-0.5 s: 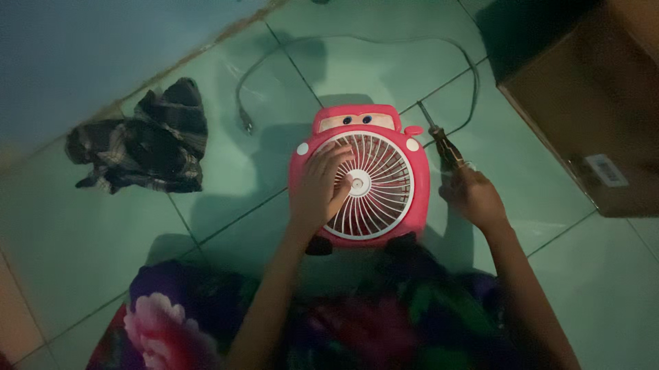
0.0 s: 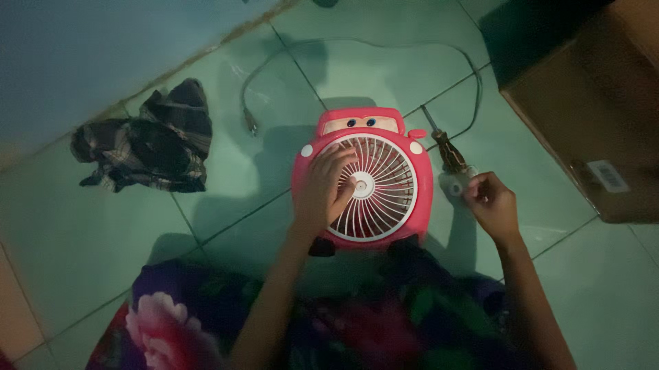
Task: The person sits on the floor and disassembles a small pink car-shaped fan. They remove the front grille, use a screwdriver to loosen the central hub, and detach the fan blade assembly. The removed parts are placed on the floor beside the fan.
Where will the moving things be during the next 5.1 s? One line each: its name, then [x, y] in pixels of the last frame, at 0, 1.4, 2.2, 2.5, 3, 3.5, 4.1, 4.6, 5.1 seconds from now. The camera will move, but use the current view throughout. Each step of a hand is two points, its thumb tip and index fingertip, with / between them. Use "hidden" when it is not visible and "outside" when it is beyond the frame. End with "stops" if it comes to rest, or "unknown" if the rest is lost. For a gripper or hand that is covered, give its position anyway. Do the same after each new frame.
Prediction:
white round fan grille: [362, 186] [362, 186] [366, 184] [364, 185] [369, 178] [523, 130] [532, 178] [531, 184] [518, 182]
left hand: [355, 181]/[354, 157] [358, 179]/[357, 158] [333, 171]/[329, 155] [325, 167]/[324, 152] [318, 168]/[317, 151] [320, 169]/[315, 149] stops
right hand: [466, 191]/[473, 187] [423, 177]/[418, 161] [415, 192]/[413, 179] [412, 192]/[411, 181] [423, 191]/[422, 182] [540, 183]/[533, 186] [534, 216]/[538, 218] [530, 224]/[531, 230] [514, 223]/[524, 218]

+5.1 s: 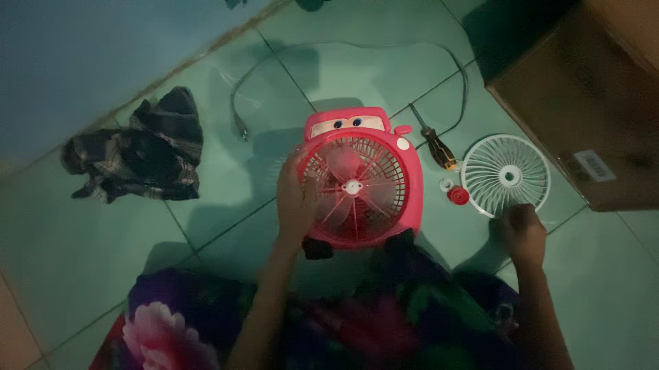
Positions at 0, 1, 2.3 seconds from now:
right hand: [505, 216]/[514, 211] [481, 194]/[485, 179] [454, 179]/[460, 163]

